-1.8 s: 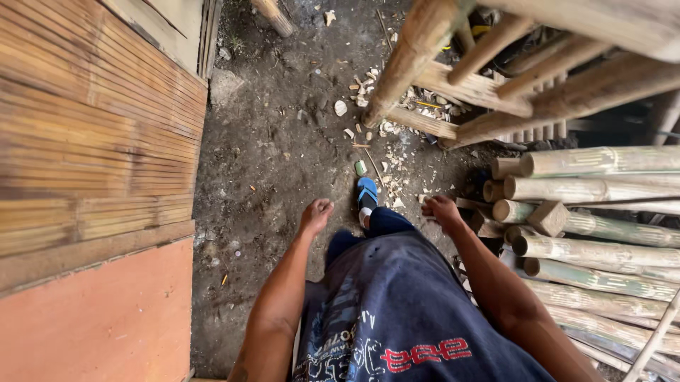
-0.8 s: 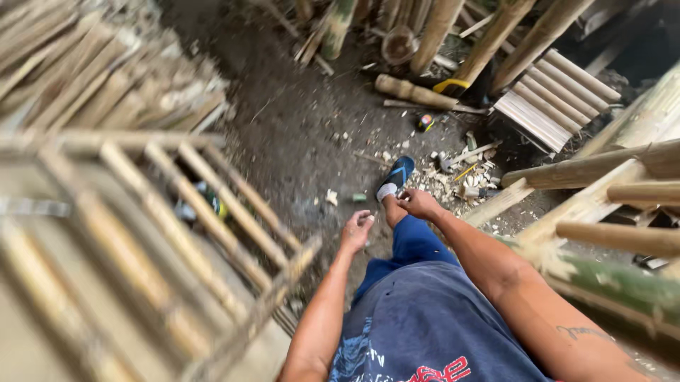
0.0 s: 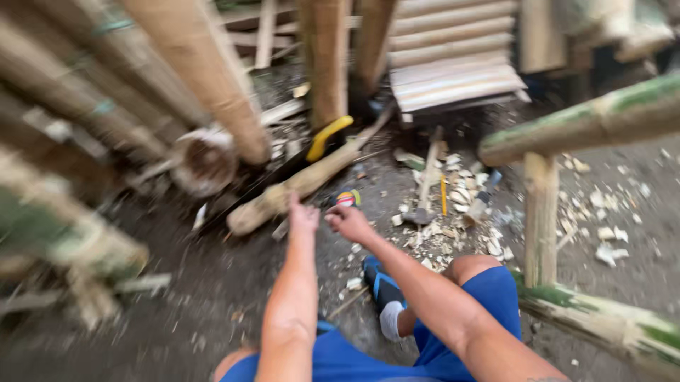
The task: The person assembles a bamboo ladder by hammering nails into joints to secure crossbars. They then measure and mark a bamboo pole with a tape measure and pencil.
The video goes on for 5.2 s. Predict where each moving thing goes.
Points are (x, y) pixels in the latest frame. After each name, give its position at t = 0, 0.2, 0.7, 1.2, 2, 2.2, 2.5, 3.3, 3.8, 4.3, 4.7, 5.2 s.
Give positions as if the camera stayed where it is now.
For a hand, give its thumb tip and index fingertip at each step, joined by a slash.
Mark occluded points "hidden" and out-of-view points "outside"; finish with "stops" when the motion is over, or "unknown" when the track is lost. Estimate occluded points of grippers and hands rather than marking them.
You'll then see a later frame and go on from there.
short thick bamboo mallet: (292, 189) (290, 191) (352, 320) outside outside outside hidden hidden hidden hidden hidden hidden
left hand: (288, 190)/(294, 192) (276, 177)/(287, 185) (364, 294)/(352, 287) outside outside outside unknown
right hand: (328, 218)/(328, 216) (329, 208)/(327, 206) outside/(457, 348) outside outside outside unknown

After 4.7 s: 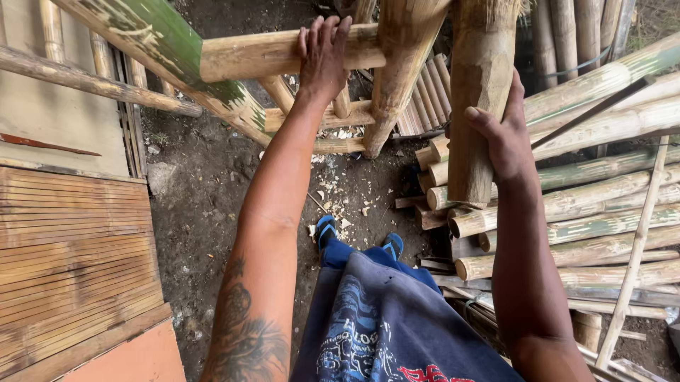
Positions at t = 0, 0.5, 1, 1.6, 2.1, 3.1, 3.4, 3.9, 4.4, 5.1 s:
short thick bamboo mallet: (480, 98) (469, 129) (460, 137) (462, 213) outside outside outside outside outside (403, 320)
bamboo ladder frame: (295, 66) (297, 69) (298, 74) (314, 96) stops
left hand: (330, 66)/(343, 19) (348, 83)/(343, 25) (361, 96)/(351, 31) (340, 192)/(329, 165) (290, 343)/(285, 328) outside outside outside outside (279, 335)/(278, 329)
right hand: (470, 118)/(512, 60) (460, 168)/(487, 133) (452, 175)/(482, 141) (458, 244)/(475, 214) outside outside outside outside outside (391, 314)/(403, 299)

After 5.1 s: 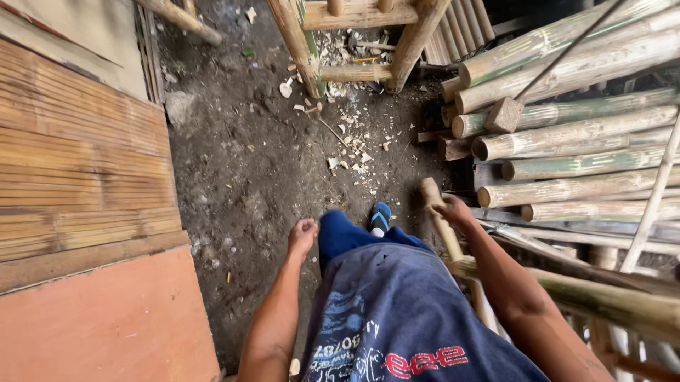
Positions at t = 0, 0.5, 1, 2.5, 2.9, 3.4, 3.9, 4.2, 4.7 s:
short thick bamboo mallet: (441, 220) (380, 145) (380, 145) hidden hidden hidden hidden hidden hidden
bamboo ladder frame: (359, 21) (359, 21) outside (339, 35) (308, 40) (300, 57) (295, 58) stops
left hand: (318, 228)/(316, 225) (329, 60)/(317, 47) outside (315, 20)/(309, 16) (292, 25)/(286, 29) (287, 43)/(277, 44) (305, 4)/(307, 8) outside outside
right hand: (431, 208)/(442, 199) (392, 10)/(400, 1) outside/(425, 7) (342, 28)/(355, 29) (318, 32)/(327, 34) (313, 43)/(319, 47) outside outside outside

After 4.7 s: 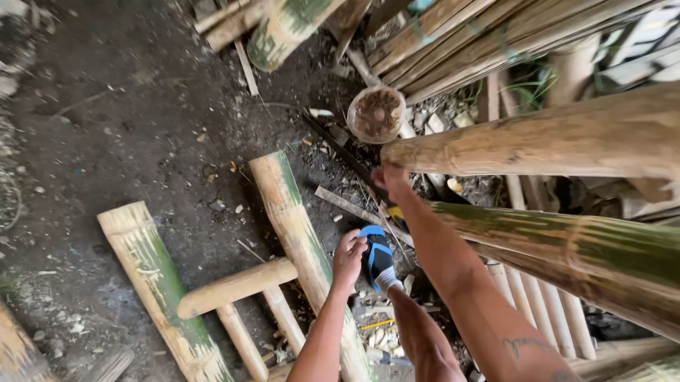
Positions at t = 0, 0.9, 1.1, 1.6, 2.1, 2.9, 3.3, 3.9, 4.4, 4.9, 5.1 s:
round plastic tub of nails: (376, 114) (329, 326) outside outside outside outside outside outside stops
claw hammer with wooden handle: (376, 311) (376, 311) (376, 311) (376, 311) (376, 311) (376, 311) (376, 311) (375, 316) (387, 334) outside outside
left hand: (363, 240)/(359, 233) (327, 357)/(282, 335) outside outside outside outside outside outside (314, 381)/(312, 375) outside outside
right hand: (383, 157)/(378, 163) (368, 347)/(371, 347) outside outside outside outside (386, 359)/(387, 354) (385, 320)/(388, 309) (384, 341)/(393, 334) outside outside

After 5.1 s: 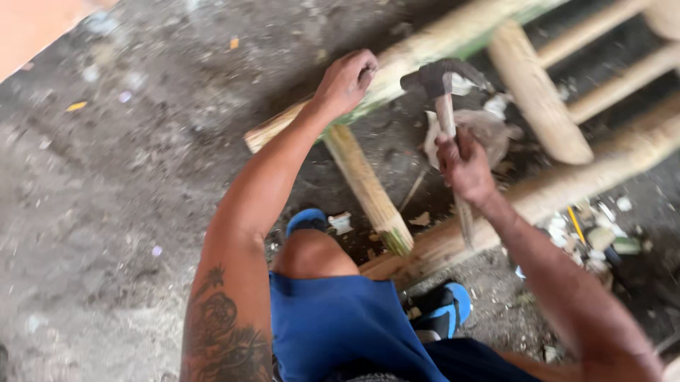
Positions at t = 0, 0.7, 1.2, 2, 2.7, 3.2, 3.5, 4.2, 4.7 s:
claw hammer with wooden handle: (446, 119) (379, 142) (372, 146) (354, 136) (355, 125) (366, 124) (368, 123) (358, 131) (442, 137)
left hand: (373, 75)/(375, 64) (324, 105)/(324, 99) (329, 113)/(328, 107) (331, 120)/(326, 114) (333, 119)/(325, 101) (323, 140)/(310, 84) (325, 144)/(311, 87) (323, 140)/(309, 86) (373, 109)/(374, 104)
right hand: (442, 136)/(441, 145) (377, 155)/(382, 164) (370, 159)/(374, 169) (362, 152)/(367, 157) (364, 147)/(371, 148) (362, 139)/(365, 136) (363, 140)/(367, 135) (369, 145)/(375, 140) (434, 149)/(440, 160)

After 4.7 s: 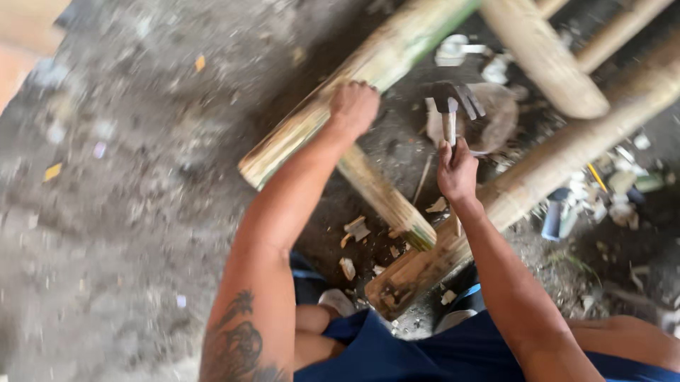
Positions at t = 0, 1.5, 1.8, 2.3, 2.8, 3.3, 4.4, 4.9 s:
round plastic tub of nails: (480, 119) (480, 119) (480, 119) (480, 119) (480, 119) (480, 119) (480, 119) (498, 127)
claw hammer with wooden handle: (449, 129) (468, 320) (454, 319) (448, 303) (438, 293) (441, 299) (561, 166) (556, 149)
left hand: (367, 109)/(366, 103) (476, 209)/(483, 206) (443, 261)/(451, 255) (437, 256)/(455, 247) (421, 271)/(465, 226) (397, 249)/(449, 222) (416, 246)/(442, 218) (479, 150)/(482, 127)
right hand: (443, 144)/(451, 153) (459, 318)/(450, 327) (443, 329)/(434, 334) (439, 315)/(443, 313) (430, 306)/(430, 310) (431, 307)/(430, 308) (548, 174)/(539, 187) (550, 148)/(539, 159)

